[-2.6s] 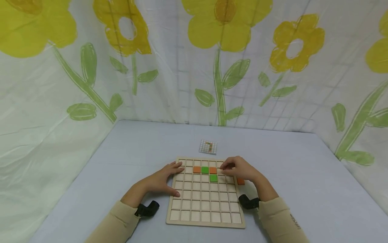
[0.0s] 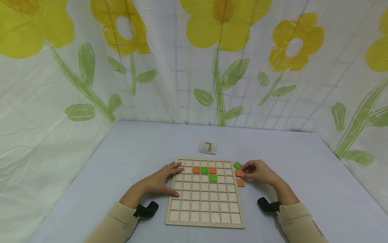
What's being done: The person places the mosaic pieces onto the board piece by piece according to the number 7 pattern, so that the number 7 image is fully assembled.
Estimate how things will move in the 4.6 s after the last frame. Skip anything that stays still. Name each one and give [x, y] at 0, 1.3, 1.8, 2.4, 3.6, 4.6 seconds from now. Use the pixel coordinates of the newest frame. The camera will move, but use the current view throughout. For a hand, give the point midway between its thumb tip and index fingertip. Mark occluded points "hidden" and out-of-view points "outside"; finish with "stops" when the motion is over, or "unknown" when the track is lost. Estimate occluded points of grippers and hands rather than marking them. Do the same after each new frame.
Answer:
orange square mosaic tile: [239, 173] [234, 174] [231, 175] [222, 181] [214, 186] [213, 186]
right hand: [239, 174] [234, 175] [230, 177] [221, 182] [214, 187] [213, 187]

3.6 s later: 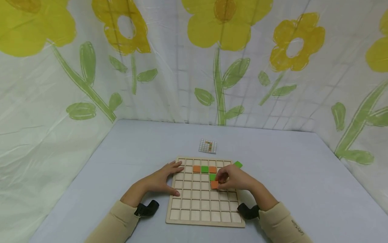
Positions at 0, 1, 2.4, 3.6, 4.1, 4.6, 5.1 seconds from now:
green square mosaic tile: [238, 165] [238, 165] [238, 164] [239, 166] [240, 165] [240, 166] [234, 173]
right hand: [214, 186] [213, 186] [235, 163] [238, 167] [240, 167] [239, 168] [233, 174]

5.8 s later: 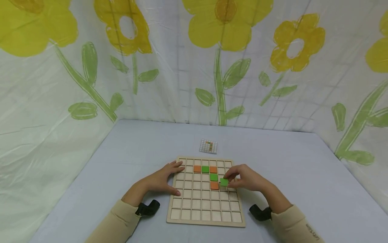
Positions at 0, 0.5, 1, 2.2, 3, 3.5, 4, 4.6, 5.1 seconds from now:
green square mosaic tile: [224, 182] [217, 189] [215, 192] stops
right hand: [223, 184] [216, 190] [214, 193] [213, 196] [233, 180] [239, 181] [240, 183] [240, 183] [237, 183]

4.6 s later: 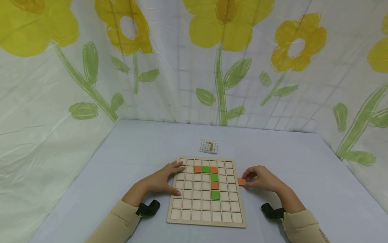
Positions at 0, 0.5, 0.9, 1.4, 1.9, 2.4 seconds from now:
orange square mosaic tile: [242, 182] [239, 182] [231, 187] [222, 197] [217, 203] hidden
right hand: [241, 183] [238, 183] [229, 189] [220, 198] [216, 205] unknown

